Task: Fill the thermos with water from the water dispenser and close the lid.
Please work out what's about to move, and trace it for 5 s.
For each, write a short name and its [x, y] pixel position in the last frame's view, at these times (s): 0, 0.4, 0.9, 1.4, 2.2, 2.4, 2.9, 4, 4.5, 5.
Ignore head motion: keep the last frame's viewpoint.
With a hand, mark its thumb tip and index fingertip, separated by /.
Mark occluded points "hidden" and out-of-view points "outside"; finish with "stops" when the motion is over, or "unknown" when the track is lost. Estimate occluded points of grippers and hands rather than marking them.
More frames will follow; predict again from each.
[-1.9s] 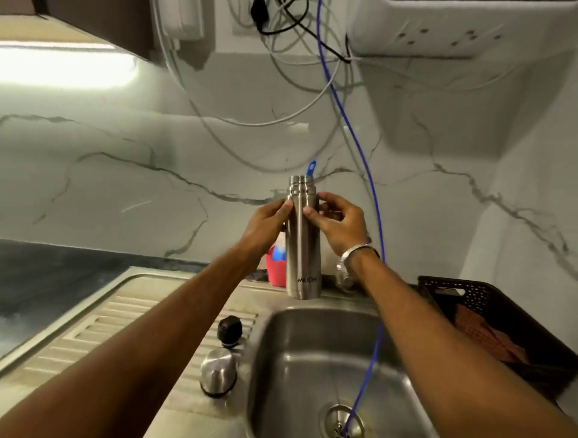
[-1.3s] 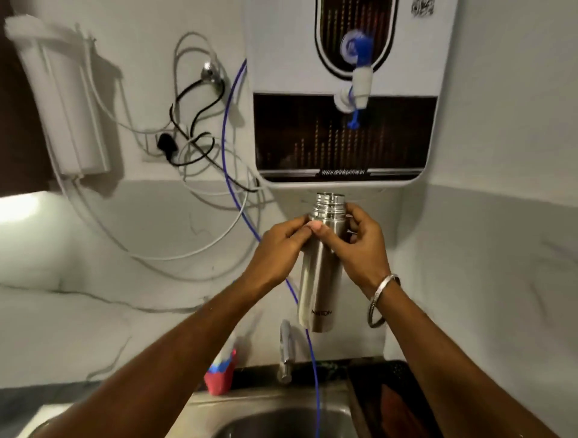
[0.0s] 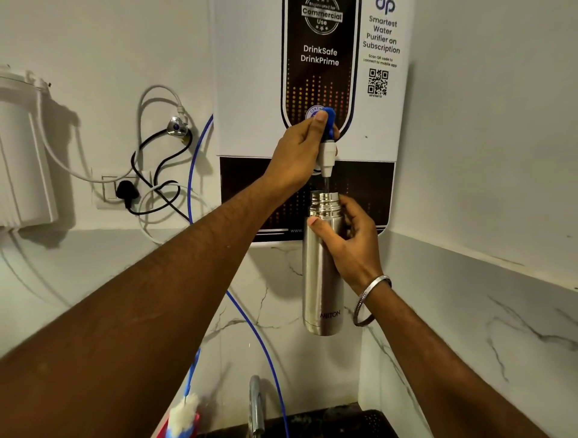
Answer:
stainless steel thermos bottle: [323, 266] [323, 268] [325, 268] [323, 268] [321, 267] [321, 267] [323, 268] [316, 280] [253, 410] outside
left hand: [319, 113]/[334, 135] [320, 109]/[333, 135] [321, 107]/[334, 135] [321, 107]/[335, 136] [320, 109]/[333, 133] [321, 111]/[333, 136] [321, 109]/[330, 138] [292, 215]/[287, 184] [256, 422]/[243, 376] outside
right hand: [312, 217]/[328, 195] [313, 220]/[329, 196] [313, 219]/[330, 198] [315, 217]/[329, 198] [310, 217]/[327, 195] [310, 217]/[327, 196] [311, 218]/[327, 195] [304, 234]/[321, 206] [231, 415]/[250, 362] outside

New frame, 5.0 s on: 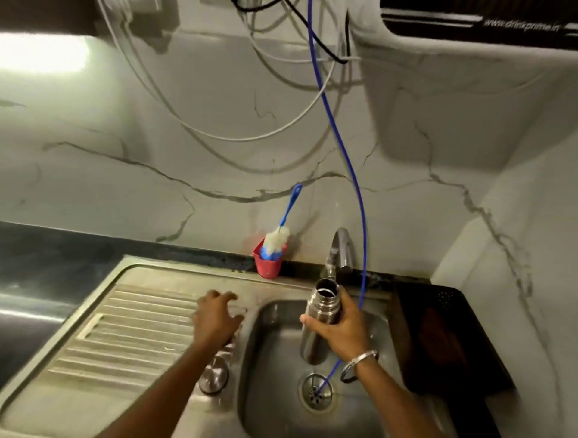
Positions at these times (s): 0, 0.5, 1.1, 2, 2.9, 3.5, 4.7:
stainless steel thermos bottle: [320, 323] [324, 332] [319, 337] [329, 329] [329, 324] [334, 312] [322, 319]
black thermos stopper: [264, 301] [287, 286] [330, 294] [351, 283] [347, 268] [360, 252] [334, 278]
steel thermos cup lid: [213, 376] [213, 376] [213, 376] [213, 376] [213, 376] [213, 376] [233, 355]
left hand: [243, 316]/[237, 297] [289, 290]/[283, 273] [325, 301]/[338, 282] [353, 292]/[336, 251] [357, 275]/[354, 245] [375, 253]/[362, 216] [237, 352]/[233, 339]
right hand: [302, 321]/[321, 294] [305, 328]/[321, 300] [299, 324]/[314, 290] [309, 309]/[328, 273] [309, 303]/[323, 275] [318, 286]/[332, 253] [302, 299]/[323, 276]

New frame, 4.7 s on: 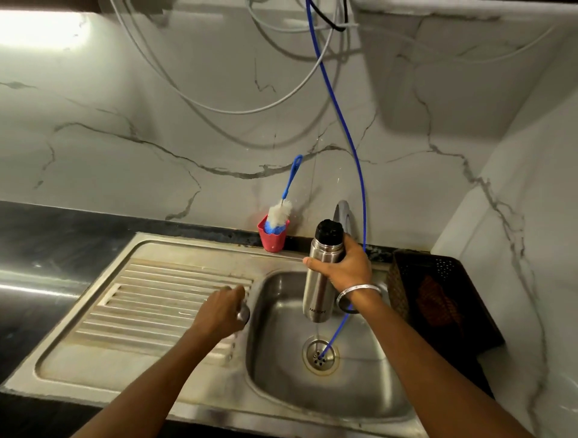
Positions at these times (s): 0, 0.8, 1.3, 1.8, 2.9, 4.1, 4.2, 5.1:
stainless steel thermos bottle: [322, 279] [333, 272] [331, 273] [338, 270] [336, 263] [331, 251] stops
steel thermos cup lid: [241, 313] [350, 223] [351, 223] [356, 220] [349, 209] [347, 191] [348, 192] [336, 196]
left hand: [245, 313]/[240, 302] [343, 237]/[350, 179] [346, 239]/[351, 181] [352, 227]/[339, 185] [319, 221]/[312, 162] [333, 204]/[325, 160] [336, 203]/[341, 158] [332, 214]/[326, 180]
right hand: [303, 261]/[323, 241] [309, 254]/[330, 236] [310, 254]/[344, 211] [316, 249]/[349, 217] [315, 247]/[332, 230] [313, 228]/[331, 212] [311, 229]/[331, 214] [308, 237]/[323, 215]

